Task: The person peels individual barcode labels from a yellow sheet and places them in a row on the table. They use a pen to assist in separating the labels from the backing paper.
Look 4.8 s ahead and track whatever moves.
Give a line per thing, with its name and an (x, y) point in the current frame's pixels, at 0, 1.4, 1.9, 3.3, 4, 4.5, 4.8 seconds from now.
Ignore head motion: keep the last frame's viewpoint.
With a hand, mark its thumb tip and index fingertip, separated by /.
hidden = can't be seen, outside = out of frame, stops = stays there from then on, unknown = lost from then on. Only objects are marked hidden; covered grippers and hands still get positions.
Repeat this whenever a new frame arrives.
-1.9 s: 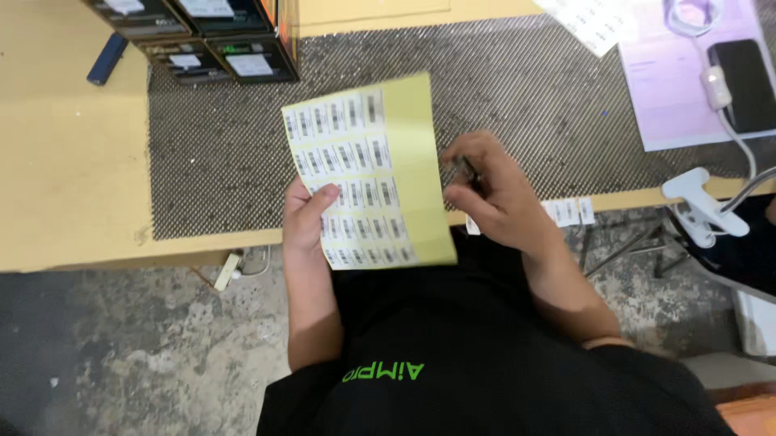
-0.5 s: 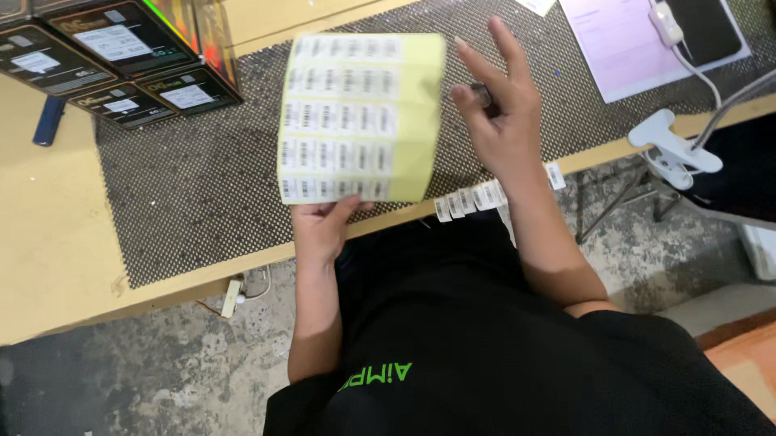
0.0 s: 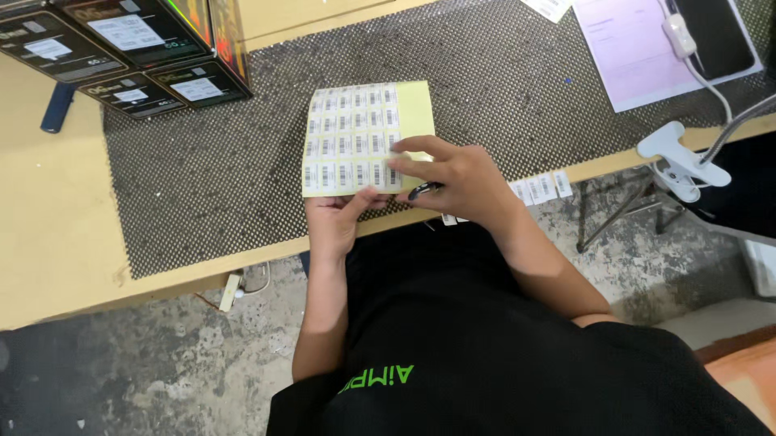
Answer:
yellow barcode label sheet: (367, 138) (368, 138) (368, 138) (354, 154) (346, 156) (348, 141) (336, 156)
black pen: (424, 189) (420, 207) (421, 200) (436, 186) (427, 192) (484, 212) (464, 224)
white barcode label: (393, 174) (390, 180) (389, 179) (394, 189) (391, 190) (447, 198) (435, 207)
white barcode label: (392, 143) (394, 154) (392, 153) (386, 163) (379, 166) (371, 146) (362, 156)
white barcode label: (390, 117) (389, 128) (389, 129) (372, 140) (363, 144) (363, 116) (352, 134)
left hand: (376, 193)/(367, 180) (388, 202)/(387, 189) (388, 201)/(392, 195) (398, 214)/(405, 216) (387, 209)/(395, 216) (346, 194)/(370, 202) (344, 196)/(365, 199)
right hand: (397, 200)/(395, 174) (398, 199)/(392, 193) (398, 204)/(392, 195) (406, 202)/(399, 192) (399, 202)/(405, 202) (459, 204)/(464, 187) (446, 222)/(443, 199)

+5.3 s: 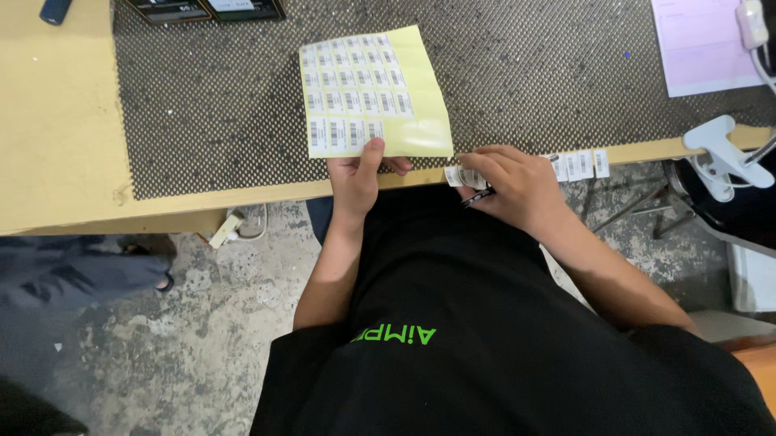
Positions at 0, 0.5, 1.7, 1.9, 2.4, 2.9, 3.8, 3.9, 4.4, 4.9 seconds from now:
yellow barcode label sheet: (375, 97) (376, 97) (396, 108) (378, 111) (372, 127) (365, 127) (368, 140) (367, 138) (365, 140) (382, 124)
black pen: (479, 196) (481, 197) (474, 176) (439, 160) (455, 140) (450, 155) (450, 163) (457, 157) (474, 143) (505, 154)
white barcode label: (403, 103) (403, 104) (425, 110) (417, 115) (404, 139) (407, 145) (405, 150) (406, 153) (420, 155) (446, 142)
white barcode label: (396, 76) (397, 78) (425, 74) hidden hidden hidden hidden hidden hidden hidden
left hand: (378, 140)/(398, 153) (380, 143)/(399, 151) (394, 155)/(381, 122) (396, 160)/(385, 132) (422, 162)/(400, 134) (424, 160)/(400, 141) (416, 169)/(401, 157) (413, 171)/(404, 158) (411, 187)/(399, 163) (400, 176)/(376, 145)
right hand: (460, 195)/(464, 171) (463, 192)/(469, 175) (446, 164)/(443, 148) (411, 153)/(414, 127) (415, 160)/(413, 148) (415, 165)/(413, 151) (413, 165)/(409, 164) (416, 164)/(409, 163) (421, 175)/(423, 167) (442, 161)/(452, 155)

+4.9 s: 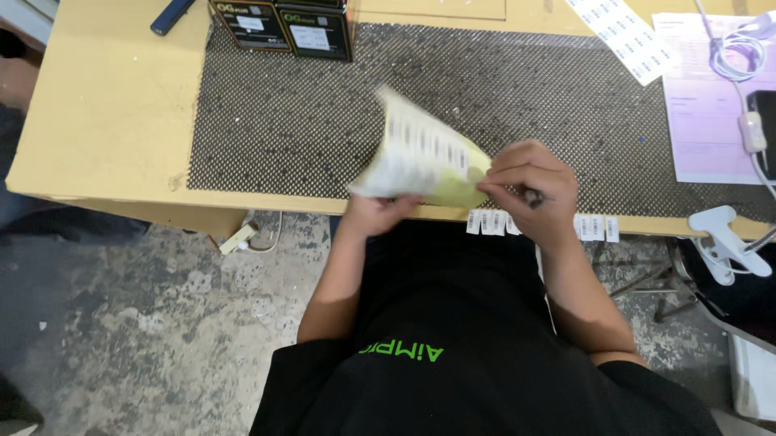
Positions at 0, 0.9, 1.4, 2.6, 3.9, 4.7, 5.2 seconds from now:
yellow barcode label sheet: (424, 155) (382, 131) (383, 132) (383, 134) (381, 164) (397, 194) (410, 174)
black pen: (533, 196) (475, 234) (475, 234) (467, 237) (454, 200) (491, 179) (511, 171)
white barcode label: (484, 177) (458, 211) (458, 211) (452, 213) (445, 226) stops
white barcode label: hidden (410, 125) (410, 127) (411, 129) (423, 163) (437, 198) (444, 172)
left hand: (430, 204)/(412, 174) (383, 164)/(368, 132) (384, 164)/(370, 134) (386, 165)/(376, 136) (389, 214)/(360, 164) (410, 236)/(408, 229) (392, 226)/(386, 219)
right hand: (475, 194)/(484, 191) (462, 226)/(464, 205) (462, 225)/(469, 212) (456, 230)/(460, 222) (411, 194)/(415, 168) (441, 221)/(435, 199) (454, 194)/(461, 189)

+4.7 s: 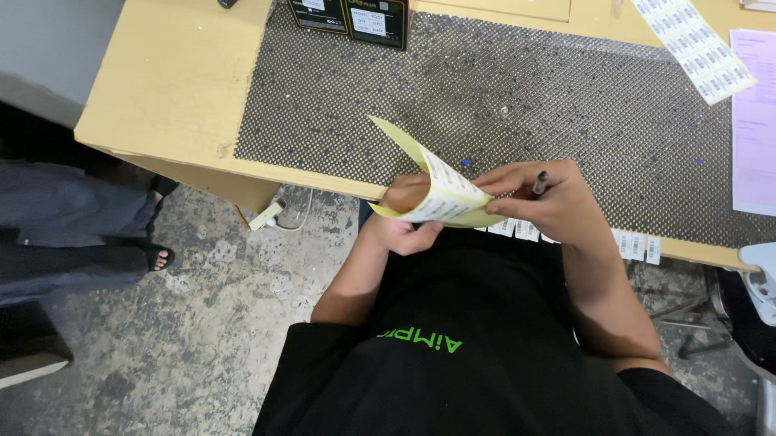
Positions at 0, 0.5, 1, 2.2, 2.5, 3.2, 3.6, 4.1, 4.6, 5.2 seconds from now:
yellow barcode label sheet: (441, 188) (458, 169) (400, 109) (401, 108) (400, 101) (403, 101) (397, 125) (482, 179) (509, 192) (520, 200)
black pen: (541, 183) (562, 178) (484, 233) (475, 235) (466, 239) (467, 243) (499, 226) (571, 201) (601, 236) (607, 223)
white barcode label: (484, 195) (494, 171) (470, 210) (465, 212) stops
left hand: (449, 231)/(447, 223) (433, 218)/(427, 211) (382, 135)/(384, 122) (383, 138)/(386, 124) (379, 134)/(387, 120) (387, 132)/(390, 138) (396, 147)/(395, 138) (455, 232)/(458, 166) (424, 213)/(510, 196) (509, 218)/(528, 213)
right hand: (484, 219)/(480, 197) (498, 195)/(507, 191) (470, 219)/(469, 204) (464, 231)/(468, 219) (461, 233)/(465, 220) (465, 240)/(470, 218) (471, 224)/(472, 194) (515, 194)/(530, 150) (541, 216)/(552, 206) (549, 224)/(544, 213)

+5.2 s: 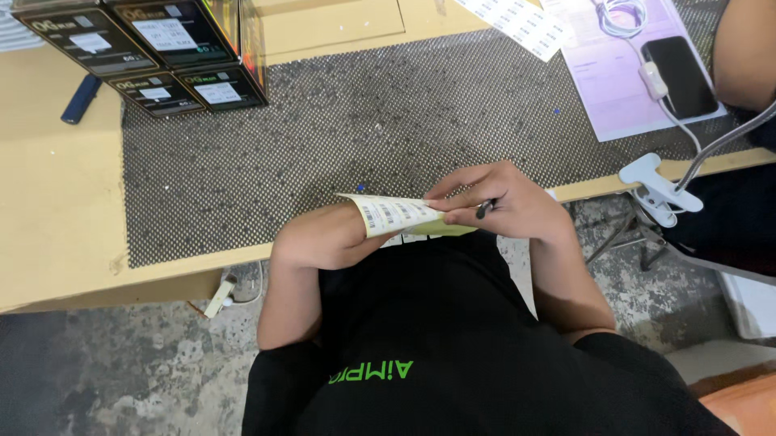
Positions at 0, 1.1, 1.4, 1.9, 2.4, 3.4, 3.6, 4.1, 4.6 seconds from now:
yellow barcode label sheet: (406, 216) (400, 196) (400, 193) (383, 164) (270, 160) (274, 158) (273, 158) (271, 155) (250, 158)
black pen: (486, 207) (504, 194) (507, 183) (535, 175) (380, 246) (372, 257) (372, 258) (372, 258) (373, 271)
white barcode label: (434, 208) (447, 194) (443, 187) (458, 153) (348, 238) stops
left hand: (399, 238)/(419, 223) (400, 238)/(427, 213) (397, 234)/(425, 210) (365, 216)/(382, 191) (244, 186)/(237, 171) (256, 184)/(245, 162) (256, 184)/(245, 162) (258, 184)/(244, 162) (273, 192)/(251, 160)
right hand: (441, 226)/(432, 218) (448, 220)/(451, 199) (448, 205)/(453, 199) (477, 164)/(485, 165) (364, 240)/(357, 226) (361, 251)/(356, 235) (362, 252)/(356, 239) (364, 251)/(355, 237) (367, 269)/(358, 238)

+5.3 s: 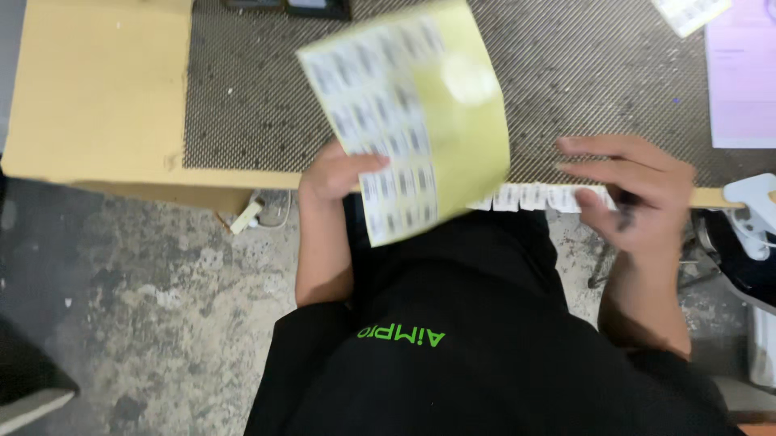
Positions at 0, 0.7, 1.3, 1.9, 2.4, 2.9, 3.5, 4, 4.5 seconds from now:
yellow barcode label sheet: (410, 121) (523, 185) (516, 210) (547, 213) (435, 137) (322, 90) (318, 86) (322, 87) (341, 90)
black pen: (624, 216) (640, 214) (646, 182) (718, 195) (742, 213) (655, 227) stops
white barcode label: (429, 36) (545, 173) (579, 198) (613, 196) (691, 163) (652, 191) (646, 196) (656, 195) (650, 195)
left hand: (386, 166)/(399, 132) (459, 235)/(497, 202) (447, 257)/(478, 247) (486, 247)/(509, 256) (387, 195)/(398, 110) (286, 149)/(280, 77) (286, 150)/(277, 70) (290, 151)/(285, 75) (308, 148)/(305, 68)
right hand: (572, 187)/(567, 180) (588, 195)/(585, 179) (583, 217)/(560, 202) (629, 227)/(624, 201) (705, 197)/(706, 186) (649, 200)/(645, 193) (645, 209)/(639, 197) (641, 208)/(655, 191) (636, 213)/(643, 195)

